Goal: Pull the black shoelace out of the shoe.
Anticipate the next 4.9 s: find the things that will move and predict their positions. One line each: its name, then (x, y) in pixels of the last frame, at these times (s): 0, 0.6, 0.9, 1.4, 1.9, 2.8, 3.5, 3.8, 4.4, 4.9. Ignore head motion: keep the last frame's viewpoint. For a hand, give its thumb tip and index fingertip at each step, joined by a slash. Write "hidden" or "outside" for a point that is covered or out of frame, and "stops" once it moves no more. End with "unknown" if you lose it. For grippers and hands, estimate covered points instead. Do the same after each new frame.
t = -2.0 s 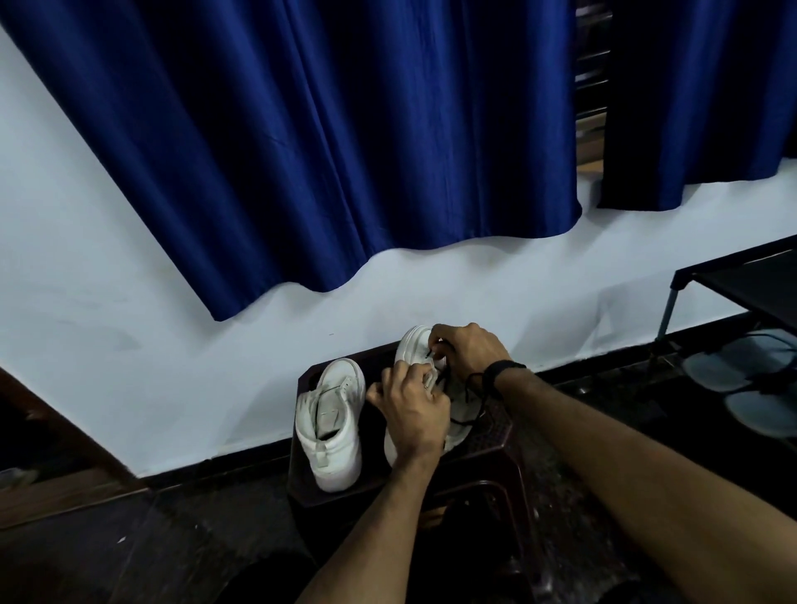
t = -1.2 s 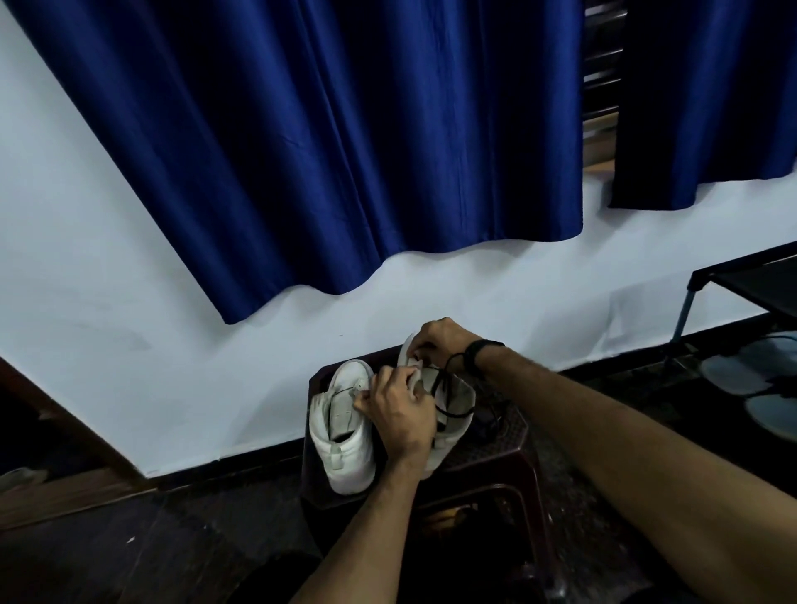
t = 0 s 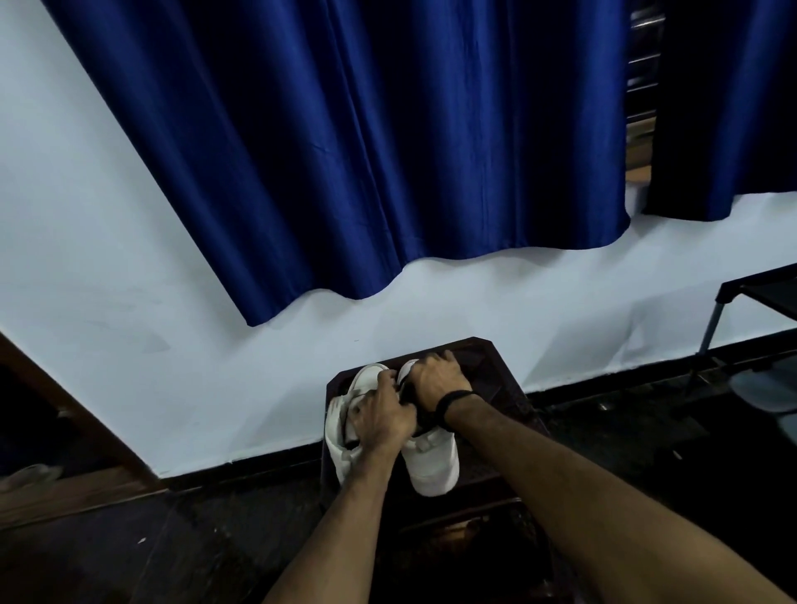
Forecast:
black shoelace: (410, 391) (418, 393) (425, 395) (430, 391) (445, 365) (481, 406) (451, 328) (443, 308) (449, 293) (463, 282)
left hand: (406, 400)/(392, 375) (407, 394)/(392, 373) (406, 397)/(400, 378) (405, 398)/(405, 392) (399, 403)/(402, 392) (418, 374)/(420, 361) (378, 374)/(373, 371) (440, 307)/(450, 336) (444, 299)/(459, 317) (396, 323)/(394, 317)
right hand: (409, 380)/(411, 376) (420, 394)/(424, 378) (416, 388)/(421, 393) (431, 376)/(436, 374) (437, 323)/(439, 335) (462, 378)/(463, 382) (450, 316)/(456, 339) (442, 291)/(441, 318) (447, 279)/(456, 307) (477, 258)/(472, 278)

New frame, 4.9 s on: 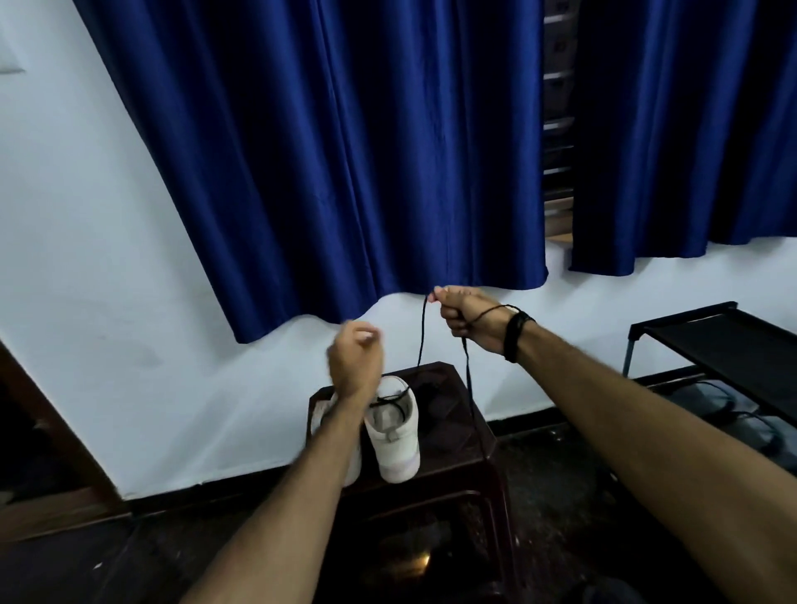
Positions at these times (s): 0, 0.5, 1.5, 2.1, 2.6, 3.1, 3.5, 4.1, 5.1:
black shoelace: (426, 305) (430, 349) (405, 372) (409, 389) (402, 419) (402, 425) (404, 428) (408, 418) (395, 407)
left hand: (376, 335)/(374, 330) (388, 371)/(393, 391) (403, 367)/(406, 377) (402, 385)/(400, 392) (405, 392)/(406, 392) (403, 388)/(411, 386) (404, 391)/(413, 389) (398, 386)/(402, 389) (388, 385)/(393, 387)
right hand: (436, 289)/(432, 302) (474, 274)/(464, 281) (409, 369)/(403, 366) (417, 388)/(412, 384) (420, 390)/(417, 392) (420, 391)/(416, 391) (415, 390)/(413, 390) (415, 384)/(422, 392) (401, 386)/(400, 386)

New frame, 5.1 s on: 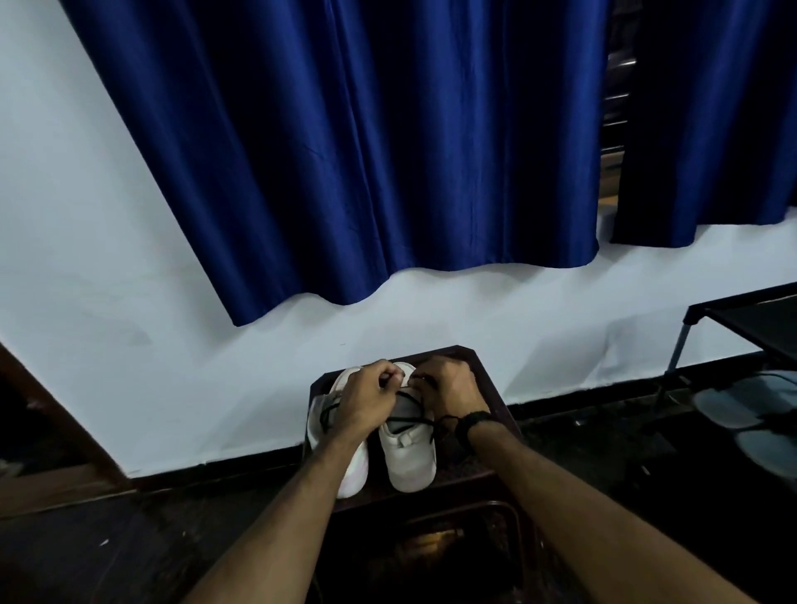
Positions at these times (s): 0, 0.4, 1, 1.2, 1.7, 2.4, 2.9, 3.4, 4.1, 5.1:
black shoelace: (408, 405) (418, 405) (405, 379) (402, 379) (402, 385) (408, 392) (408, 394) (401, 367) (373, 353) (370, 354)
left hand: (400, 378)/(405, 380) (403, 402)/(404, 396) (392, 375)/(391, 378) (393, 377)/(392, 379) (395, 381)/(398, 380) (396, 383)/(403, 388) (394, 388)/(405, 388) (406, 386)/(395, 364) (396, 361)/(400, 379) (348, 332)/(365, 340)
right hand: (416, 381)/(414, 381) (429, 371)/(437, 381) (412, 376)/(411, 383) (404, 377)/(405, 376) (401, 370)/(405, 367) (402, 375)/(404, 368) (402, 373)/(402, 365) (392, 348)/(391, 349) (383, 320)/(376, 338) (404, 407)/(441, 424)

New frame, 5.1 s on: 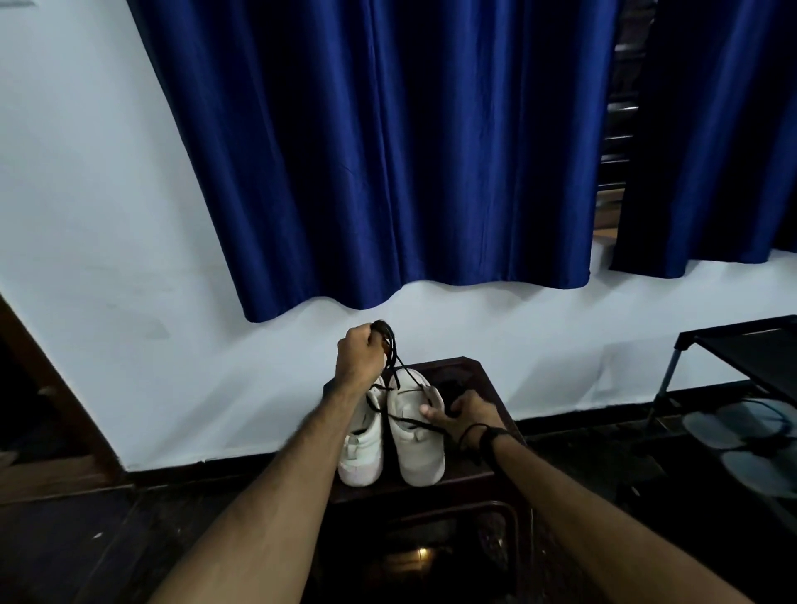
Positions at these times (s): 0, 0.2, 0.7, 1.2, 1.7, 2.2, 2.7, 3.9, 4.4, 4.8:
black shoelace: (391, 355) (395, 366) (407, 351) (412, 347) (404, 351) (400, 349) (420, 348) (435, 350) (427, 418) (421, 406)
left hand: (372, 333)/(386, 343) (376, 341)/(392, 349) (406, 341)/(417, 355) (408, 360)/(428, 369) (396, 342)/(425, 347) (367, 329)/(394, 330) (422, 398)/(412, 393) (417, 380)/(424, 383) (416, 408)/(429, 404) (411, 416)/(409, 417)
right hand: (420, 405)/(453, 423) (418, 401)/(431, 421) (408, 331)/(408, 342) (395, 303)/(392, 286) (414, 377)/(409, 358) (405, 362)/(400, 373) (418, 352)/(413, 364) (419, 347)/(418, 369) (411, 367)/(413, 379) unknown

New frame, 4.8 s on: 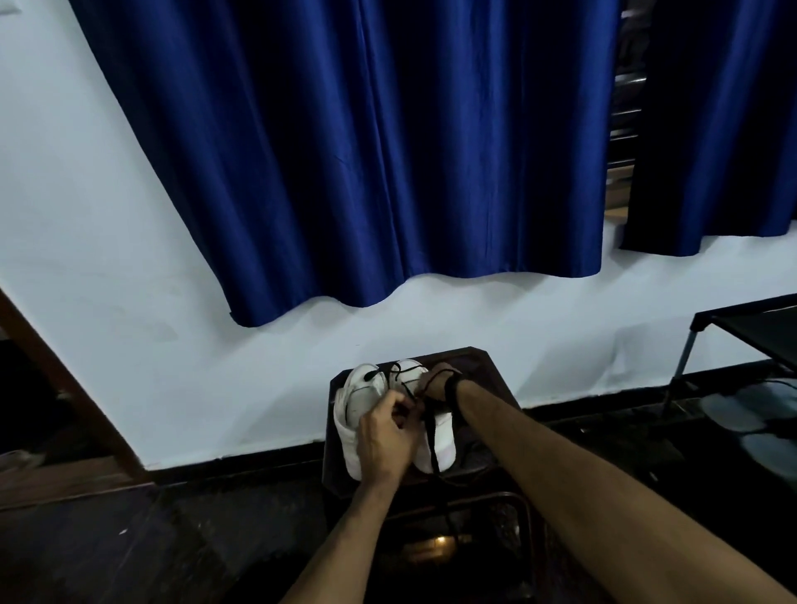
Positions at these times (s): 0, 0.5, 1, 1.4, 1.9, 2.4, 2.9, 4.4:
black shoelace: (426, 400) (419, 386) (440, 409) (408, 378) (434, 389) (419, 387) (423, 384) (394, 254)
white sneaker with black lace: (427, 418) (424, 419) (430, 418) (426, 415) (428, 417) (428, 419) (426, 417) (437, 461)
left hand: (415, 410)/(413, 411) (427, 414)/(421, 418) (437, 410)/(425, 393) (433, 424)/(427, 414) (441, 409)/(433, 415) (436, 405)/(416, 391) (440, 403)/(435, 407) (392, 156)/(419, 141)

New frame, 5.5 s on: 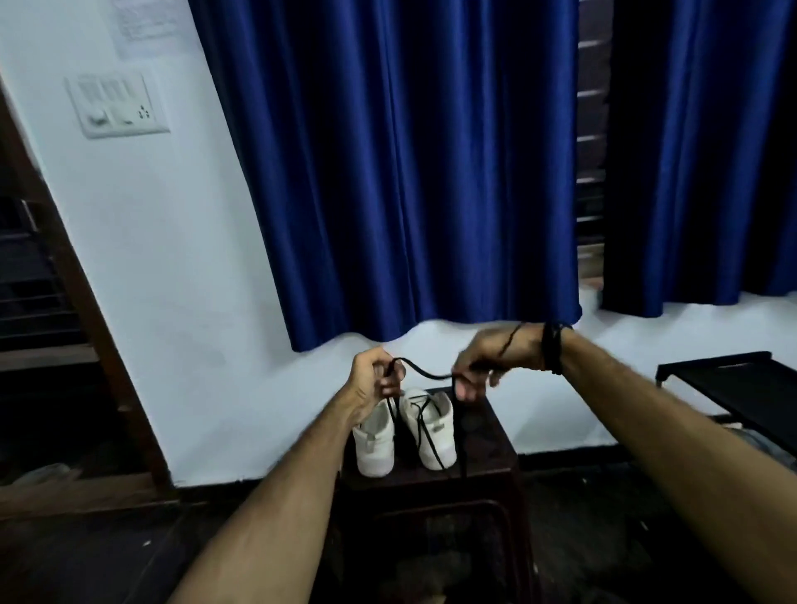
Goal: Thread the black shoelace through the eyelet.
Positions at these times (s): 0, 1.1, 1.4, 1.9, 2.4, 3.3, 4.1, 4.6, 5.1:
black shoelace: (423, 374) (427, 423) (421, 423) (442, 395) (434, 420) (443, 402) (419, 424) stops
left hand: (392, 362)/(403, 380) (419, 412)/(421, 410) (419, 414)/(417, 416) (421, 382)/(427, 404) (429, 388)/(418, 404) (413, 375)/(409, 390) (406, 420)/(412, 416) (409, 417)/(413, 416) (404, 403)/(407, 412)
right hand: (456, 370)/(463, 393) (432, 412)/(448, 413) (426, 414)/(447, 418) (465, 366)/(461, 368) (425, 398)/(419, 396) (443, 386)/(436, 392) (432, 405)/(427, 404) (428, 400)/(429, 401) (426, 402)/(428, 403)

